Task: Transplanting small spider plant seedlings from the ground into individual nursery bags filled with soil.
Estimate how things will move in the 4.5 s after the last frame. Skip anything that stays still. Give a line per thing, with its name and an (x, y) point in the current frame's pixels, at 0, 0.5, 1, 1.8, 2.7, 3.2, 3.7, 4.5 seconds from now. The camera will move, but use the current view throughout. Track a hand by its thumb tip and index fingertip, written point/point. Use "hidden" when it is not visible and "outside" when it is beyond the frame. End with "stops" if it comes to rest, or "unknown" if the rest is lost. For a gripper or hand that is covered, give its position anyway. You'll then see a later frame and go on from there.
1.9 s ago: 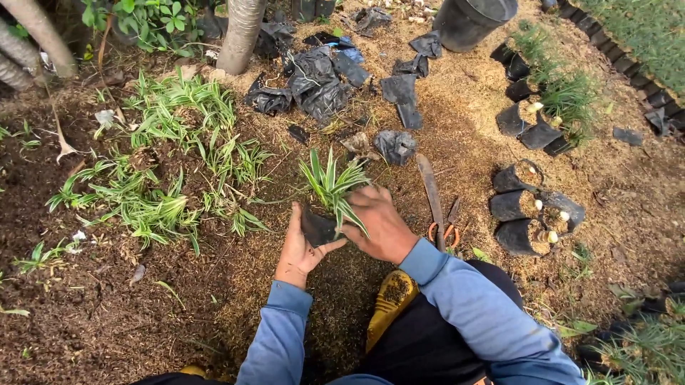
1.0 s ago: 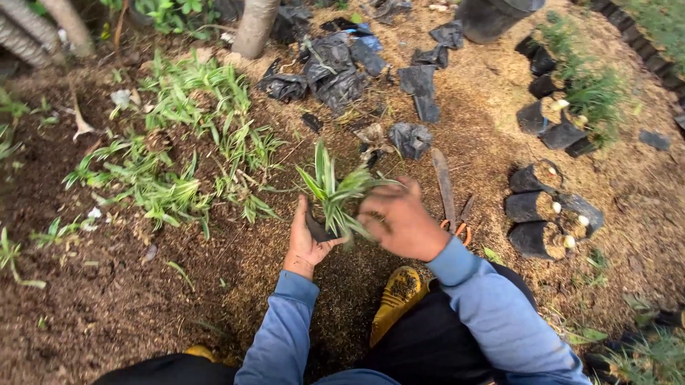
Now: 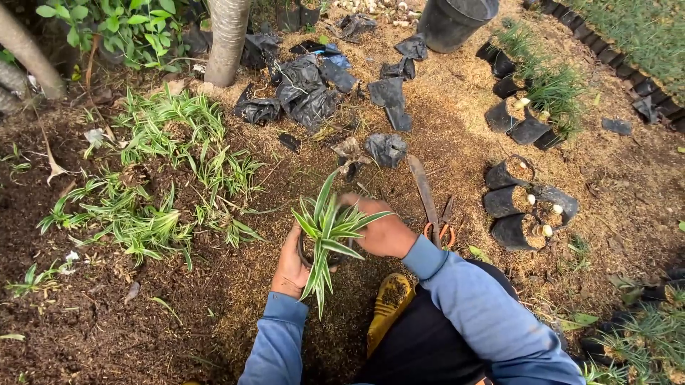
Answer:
spider plant in black nursery bag: (323, 237) (326, 245) (331, 249) (336, 244) (340, 244) (273, 235) (237, 253) (303, 252)
left hand: (297, 218)/(324, 225) (304, 226)/(323, 225) (315, 229)/(331, 229) (310, 224)/(325, 222) (312, 221)/(328, 226) (241, 229)/(267, 230) (205, 251)/(225, 248) (271, 234)/(281, 234)
right hand: (349, 229)/(337, 205) (333, 227)/(336, 227) (346, 212)/(348, 217) (353, 227)/(356, 231) (351, 230)/(357, 230) (334, 266)/(340, 252) (309, 284)/(305, 273) (311, 226)/(289, 213)

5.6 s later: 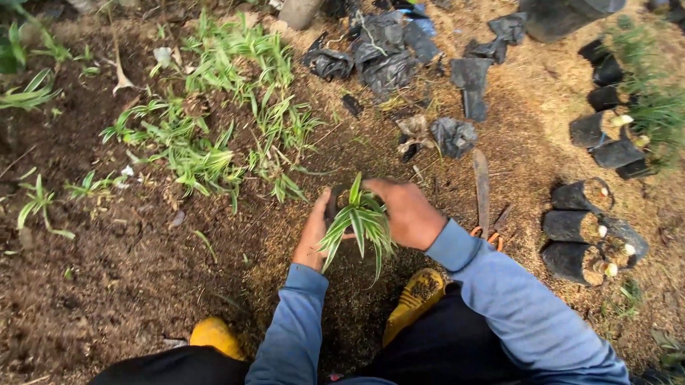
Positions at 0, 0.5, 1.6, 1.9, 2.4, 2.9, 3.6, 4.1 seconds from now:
spider plant in black nursery bag: (353, 212) (349, 211) (347, 199) (349, 199) (316, 187) (303, 192) (314, 195) (338, 199)
left hand: (326, 183)/(340, 189) (322, 183)/(343, 189) (319, 190)/(340, 193) (323, 193)/(336, 196) (282, 190)/(310, 190) (269, 195)/(289, 193) (284, 197)/(304, 195) (314, 190)/(330, 197)
right hand: (385, 211)/(361, 187) (373, 207)/(364, 187) (368, 229)/(359, 229) (369, 214)/(352, 192) (371, 239)/(386, 232) (344, 284)/(365, 259) (359, 252)/(354, 235) (353, 225)/(346, 210)

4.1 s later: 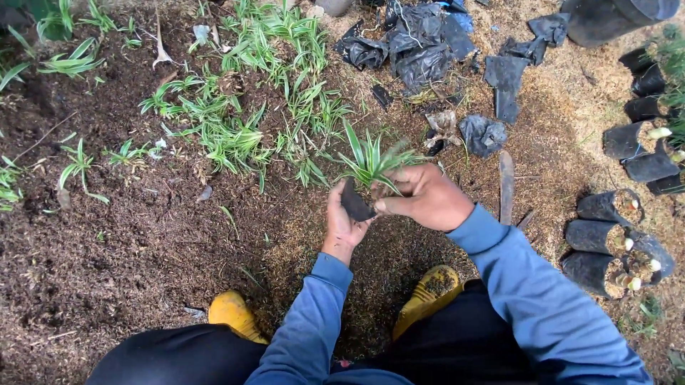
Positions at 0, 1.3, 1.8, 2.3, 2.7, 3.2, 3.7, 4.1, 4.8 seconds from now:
spider plant in black nursery bag: (365, 184) (375, 174) (378, 174) (372, 179) (365, 174) (366, 167) (336, 164) (346, 169) (354, 167)
left hand: (342, 173)/(356, 181) (353, 169)/(365, 181) (346, 174)/(364, 183) (345, 171)/(361, 181) (335, 173)/(352, 176) (337, 168)/(353, 173) (307, 171)/(323, 171) (309, 165)/(334, 167) (320, 167)/(342, 167)
right hand: (380, 208)/(374, 194) (380, 192)/(381, 182) (373, 199)/(361, 194) (377, 215)/(374, 188) (398, 197)/(396, 191) (322, 212)/(294, 193) (396, 207)/(396, 202) (364, 219)/(355, 209) (347, 277)/(357, 248)

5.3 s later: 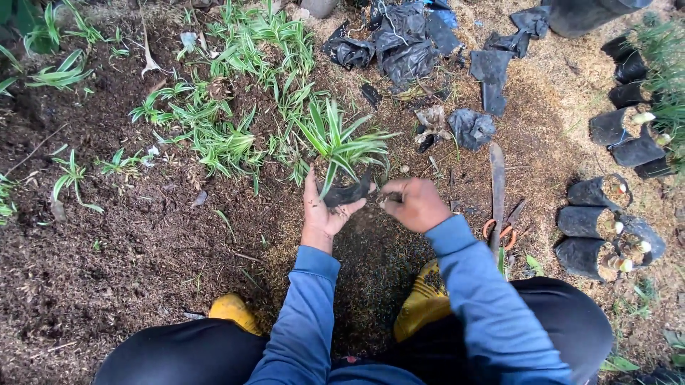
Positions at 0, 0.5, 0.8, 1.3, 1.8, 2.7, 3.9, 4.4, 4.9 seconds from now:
spider plant in black nursery bag: (341, 168) (368, 182) (368, 179) (374, 178) (371, 175) (370, 179) (388, 174) (363, 174) (367, 187)
left hand: (310, 163)/(346, 170) (343, 163)/(349, 171) (350, 167)/(358, 170) (353, 165)/(368, 170) (351, 163)/(372, 172) (349, 167)/(354, 169) (353, 171)/(364, 172) (337, 169)/(350, 165) (344, 170)/(364, 177)
right hand: (387, 207)/(376, 197) (399, 192)/(389, 182) (392, 179)/(381, 165) (395, 177)/(388, 171) (411, 194)/(385, 190) (419, 192)/(404, 177) (400, 212)/(382, 157) (413, 210)/(402, 194) (415, 205)/(394, 168)

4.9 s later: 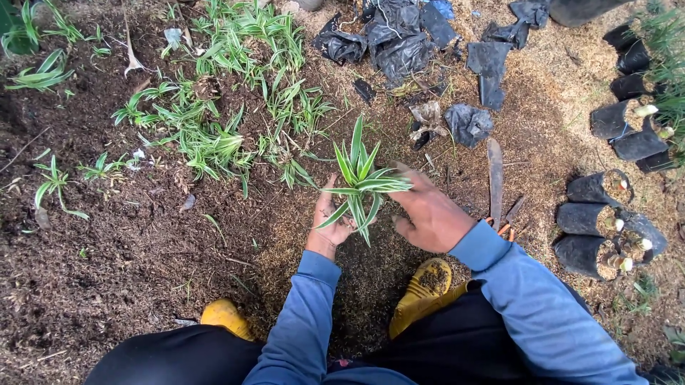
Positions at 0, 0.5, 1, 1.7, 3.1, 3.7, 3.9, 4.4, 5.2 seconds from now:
spider plant in black nursery bag: (358, 192) (349, 179) (339, 175) (355, 181) (372, 185) (371, 186) (371, 185) (374, 183) (364, 186)
left hand: (334, 175)/(354, 182) (312, 169)/(347, 186) (302, 174)/(340, 182) (312, 168)/(351, 177) (335, 176)/(367, 186) (330, 173)/(366, 185) (330, 174)/(358, 183) (335, 173)/(370, 186) (321, 170)/(364, 185)
right hand: (405, 216)/(383, 177) (377, 256)/(383, 243) (323, 277)/(321, 266) (379, 250)/(360, 244) (387, 203)/(385, 207) (388, 209)/(380, 201) (387, 206)/(386, 208) (373, 212)/(368, 194) (378, 216)/(384, 205)

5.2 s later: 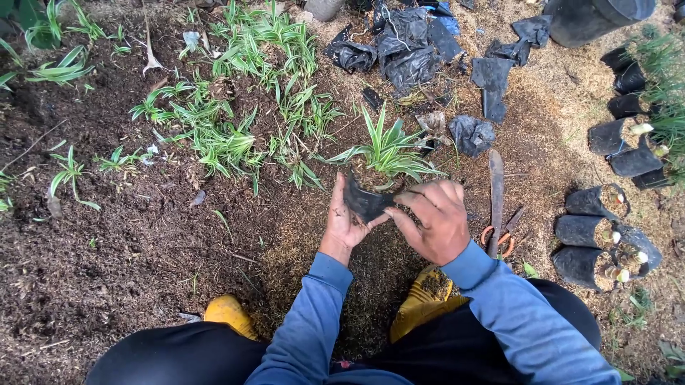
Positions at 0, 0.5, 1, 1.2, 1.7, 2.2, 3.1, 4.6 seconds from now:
spider plant in black nursery bag: (376, 182) (384, 189) (383, 184) (387, 186) (388, 182) (381, 189) (381, 199) (411, 206)
left hand: (336, 165)/(375, 182) (347, 173)/(382, 191) (353, 172)/(392, 195) (354, 169)/(384, 178) (353, 177)/(383, 185) (353, 176)/(388, 198) (357, 178)/(389, 201) (355, 187)/(384, 185)
right hand: (391, 209)/(397, 199) (399, 208)/(398, 203) (407, 204)/(407, 188) (407, 201)/(407, 197) (409, 202)/(406, 186) (409, 211)/(408, 188) (405, 213)/(402, 206) (400, 232)/(441, 162)

